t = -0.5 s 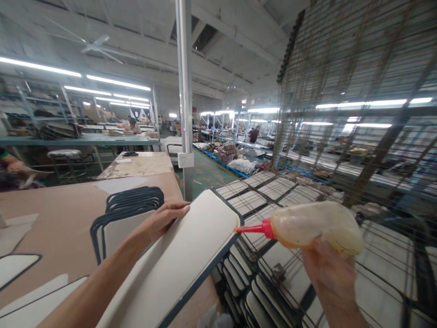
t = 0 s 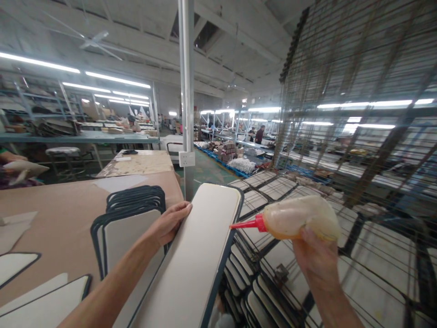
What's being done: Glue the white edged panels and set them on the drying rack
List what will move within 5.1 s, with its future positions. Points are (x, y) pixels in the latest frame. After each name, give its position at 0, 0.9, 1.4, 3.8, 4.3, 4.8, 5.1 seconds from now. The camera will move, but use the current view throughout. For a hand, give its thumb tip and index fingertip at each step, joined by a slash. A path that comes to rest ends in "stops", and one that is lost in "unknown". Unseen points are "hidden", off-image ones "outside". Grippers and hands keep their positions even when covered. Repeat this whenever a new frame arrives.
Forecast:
glue squeeze bottle with red nozzle: (295, 220) (273, 234) (274, 244) (270, 230) (286, 216) (277, 233) (363, 224)
white panel with dark edging: (193, 257) (191, 261) (191, 250) hidden (252, 199) (226, 221) (218, 230)
left hand: (196, 208)/(192, 211) (189, 205)/(190, 208) (185, 202)/(187, 204) unknown
right hand: (301, 222)/(307, 213) (280, 237)/(280, 214) (284, 247)/(280, 220) (283, 231)/(275, 225) (299, 212)/(293, 206) (295, 232)/(283, 226) (383, 227)/(375, 215)

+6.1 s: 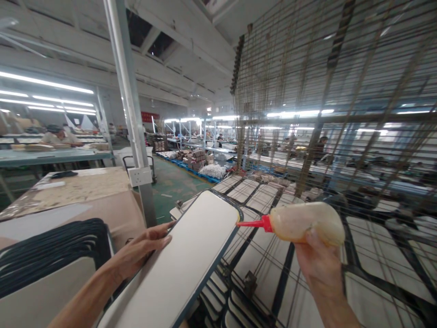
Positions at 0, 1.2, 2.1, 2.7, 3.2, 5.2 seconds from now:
glue squeeze bottle with red nozzle: (302, 223) (262, 249) (259, 205) (286, 219) (310, 204) (292, 183)
white panel with dark edging: (178, 262) (160, 268) (201, 264) (232, 261) (278, 246) (216, 201)
left hand: (175, 239)/(187, 224) (174, 223)/(178, 212) unknown
right hand: (307, 226)/(314, 213) (263, 254)/(276, 225) (259, 206)/(274, 194) (287, 226)/(296, 207) (310, 214)/(316, 199) (299, 182)/(290, 176)

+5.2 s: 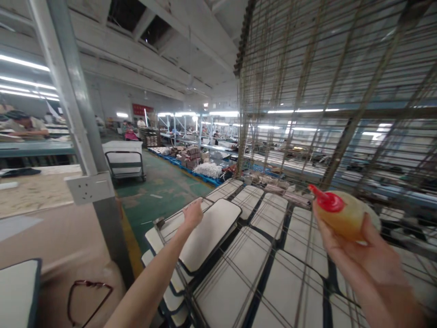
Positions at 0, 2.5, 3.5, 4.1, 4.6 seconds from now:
glue squeeze bottle with red nozzle: (345, 216) (327, 206) (144, 269) (9, 314) outside
white panel with dark edging: (210, 231) (224, 188) (221, 192) stops
white panel with dark edging: (15, 296) hidden outside outside hidden
left hand: (199, 209)/(203, 201) (210, 184)/(207, 183) unknown
right hand: (363, 217)/(340, 203) (338, 209)/(323, 197) (161, 265)/(147, 244) (29, 293)/(18, 272) (114, 315)/(109, 281)

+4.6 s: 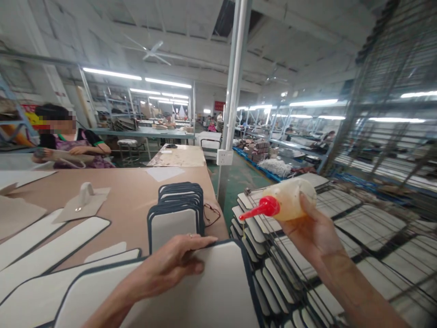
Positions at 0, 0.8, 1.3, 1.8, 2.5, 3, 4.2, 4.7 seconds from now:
glue squeeze bottle with red nozzle: (289, 200) (338, 231) (336, 238) (345, 239) (360, 261) (374, 282) (364, 261) (347, 254)
white panel with dark edging: (171, 301) outside outside outside outside outside (216, 265) (215, 265)
left hand: (200, 267)/(216, 242) outside/(264, 299) outside/(268, 308) (225, 314)/(246, 280) (217, 281)/(236, 254) (220, 268)/(237, 255) (220, 224)/(226, 207) (222, 216)/(224, 206)
right hand: (297, 192)/(291, 182) (359, 223)/(334, 209) (357, 234)/(333, 214) (364, 242)/(341, 210) (378, 268)/(356, 224) (400, 292)/(369, 237) (374, 266)/(387, 245) (356, 260)/(364, 240)

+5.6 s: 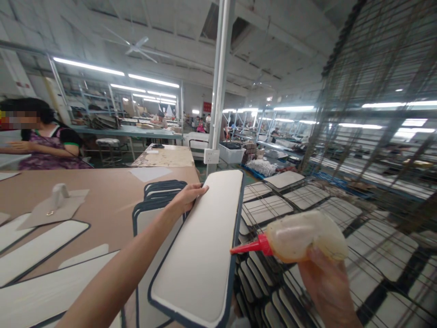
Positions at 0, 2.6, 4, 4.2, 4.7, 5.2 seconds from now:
glue squeeze bottle with red nozzle: (302, 239) (265, 233) (309, 210) (302, 201) (298, 204) (309, 212)
white panel with dark edging: (203, 241) (232, 203) (173, 245) (160, 256) (156, 256) (165, 250)
left hand: (213, 189)/(213, 189) (207, 201)/(208, 198) (189, 210)/(194, 203) (177, 218)/(185, 210) (176, 211)/(182, 200) (179, 211)/(189, 208)
right hand: (308, 239)/(315, 215) (281, 233)/(270, 224) (325, 208)/(314, 196) (315, 200)/(308, 187) (307, 205)/(304, 187) (319, 216)/(314, 191)

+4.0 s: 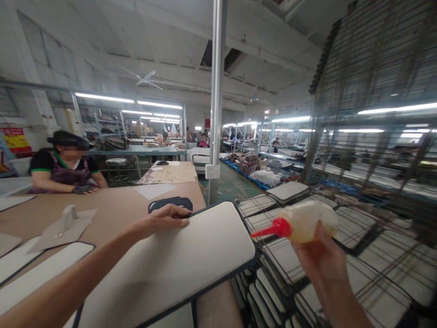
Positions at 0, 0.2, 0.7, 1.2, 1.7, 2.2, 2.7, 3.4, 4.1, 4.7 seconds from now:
glue squeeze bottle with red nozzle: (307, 222) (299, 214) (294, 217) (305, 225) (315, 232) (309, 235) (302, 239) (296, 246) (300, 258) (304, 268)
white panel with dark edging: (174, 264) (162, 275) (158, 276) (166, 270) (187, 262) (202, 258) (206, 259) (206, 254) (206, 225) (211, 213)
left hand: (190, 227)/(195, 220) (178, 235)/(186, 227) (177, 228)/(183, 217) (180, 229)/(190, 225) (189, 227)/(197, 222) (203, 225)/(208, 219) (207, 219)/(210, 216) (207, 211)/(208, 210) (199, 199)/(202, 198) (196, 196)/(194, 196)
right hand: (320, 220)/(311, 208) (309, 212)/(303, 199) (301, 218)/(299, 199) (314, 228)/(310, 203) (320, 234)/(327, 223) (313, 236)/(319, 233) (306, 239)/(312, 233) (301, 246)/(311, 222) (305, 260)/(313, 233) (312, 270)/(321, 261)

